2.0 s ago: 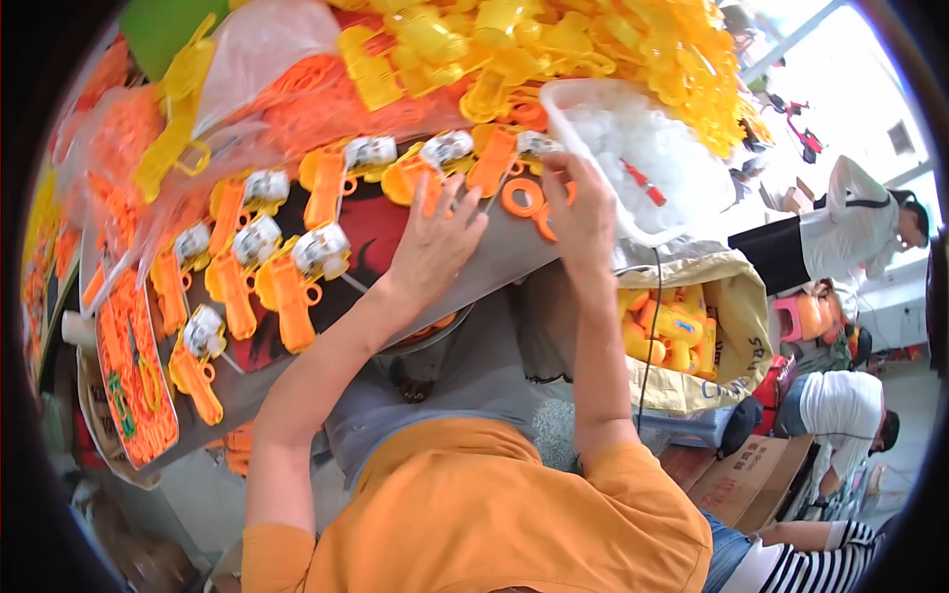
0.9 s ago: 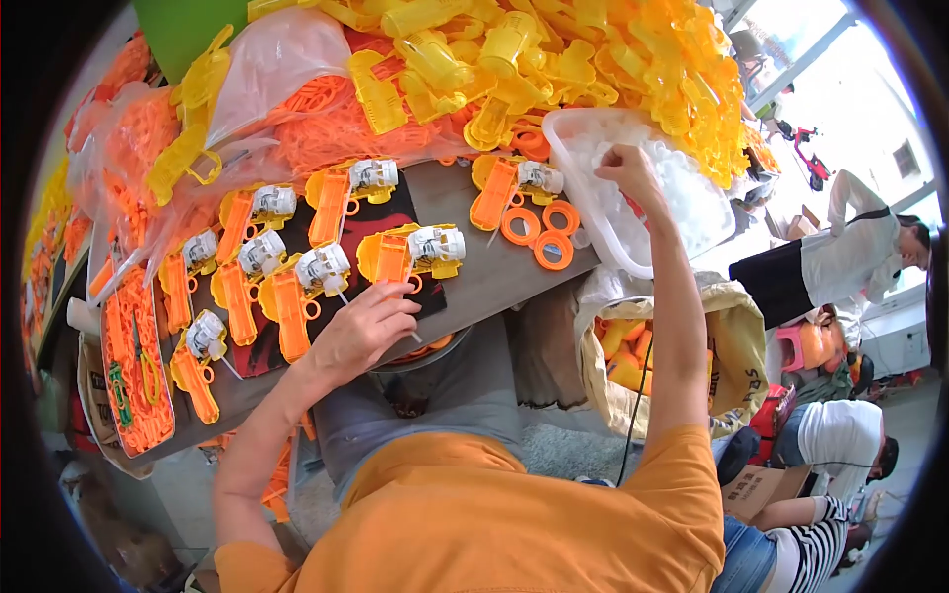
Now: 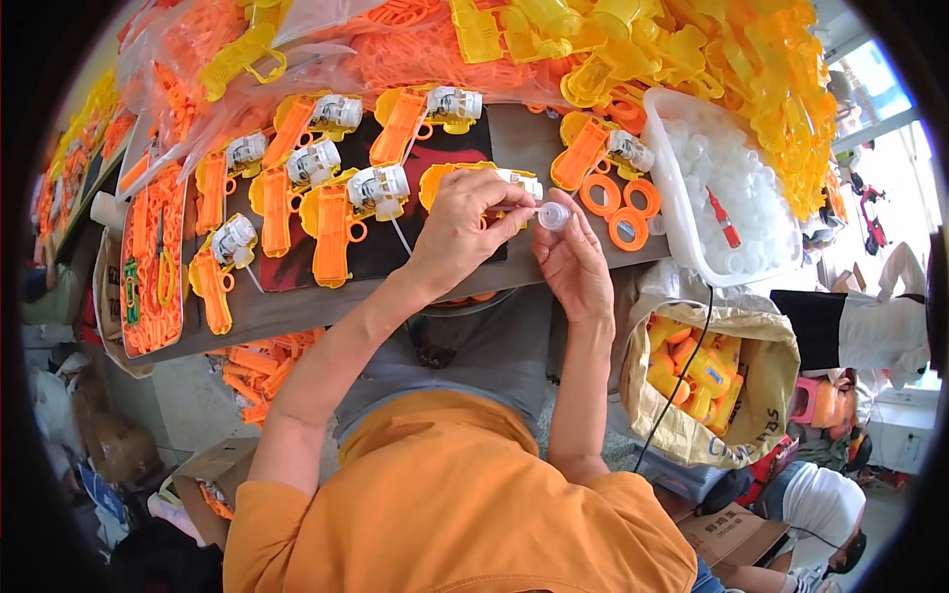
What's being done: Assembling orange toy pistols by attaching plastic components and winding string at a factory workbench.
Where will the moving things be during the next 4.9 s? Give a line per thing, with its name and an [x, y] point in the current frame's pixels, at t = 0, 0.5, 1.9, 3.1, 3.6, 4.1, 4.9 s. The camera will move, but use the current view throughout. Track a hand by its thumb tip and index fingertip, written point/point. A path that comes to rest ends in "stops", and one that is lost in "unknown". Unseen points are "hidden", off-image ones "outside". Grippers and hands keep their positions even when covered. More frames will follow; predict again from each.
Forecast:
orange and yellow toy pistol: [474, 185] [472, 184] [476, 188] [462, 177] [458, 175] [459, 174] [464, 194]
translucent white plastic cap: [553, 216] [546, 220] [496, 229] [498, 206] [498, 209] [497, 209] [489, 233]
left hand: [530, 217]/[524, 209] [528, 225]/[522, 217] [492, 234]/[506, 202] [482, 213]/[500, 198] [476, 220]/[512, 211] [459, 215]/[478, 195] [441, 245]/[471, 213]
right hand: [576, 220]/[554, 191] [568, 223]/[546, 194] [517, 265]/[526, 261] [496, 186]/[502, 161] [496, 184]/[503, 162] [493, 187]/[500, 162] [614, 158]/[606, 122]

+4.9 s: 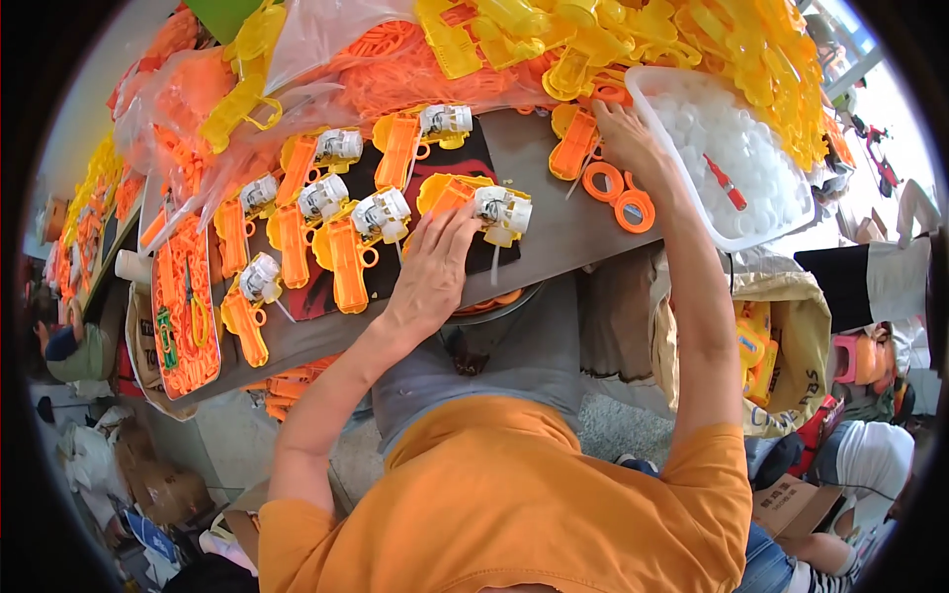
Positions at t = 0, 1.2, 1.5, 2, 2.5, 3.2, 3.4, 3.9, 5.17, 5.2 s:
orange and yellow toy pistol: [469, 203] [559, 129] stops
orange and yellow toy pistol: [586, 135] [467, 219] [482, 206] [487, 193] [486, 195] [488, 191] [487, 191] [487, 193] [472, 189] [473, 189]
translucent white plastic cap: [498, 236] [591, 152] stops
translucent white plastic cap: hidden hidden hidden [624, 173] [553, 239] [548, 236] [543, 239] [509, 247] [505, 217] [507, 217]
orange plastic ring: [635, 211] [635, 211] [642, 218] [600, 196] stops
left hand: [456, 255]/[478, 220] [479, 367]/[506, 356] [451, 290]/[488, 273] [469, 277]/[494, 264] [489, 268]/[499, 260] [527, 238]/[526, 228] [528, 243]/[529, 234] [507, 254]/[510, 227] [493, 229]/[502, 210] [499, 224]/[508, 208]
right hand: [610, 143]/[596, 110] [495, 221]/[481, 173] [647, 222]/[650, 195] [620, 177]/[632, 175] [552, 251]/[557, 225] [569, 230]/[545, 210] [560, 232]/[537, 213] [514, 249]/[521, 240] [504, 188]/[512, 168] [503, 188]/[510, 169]

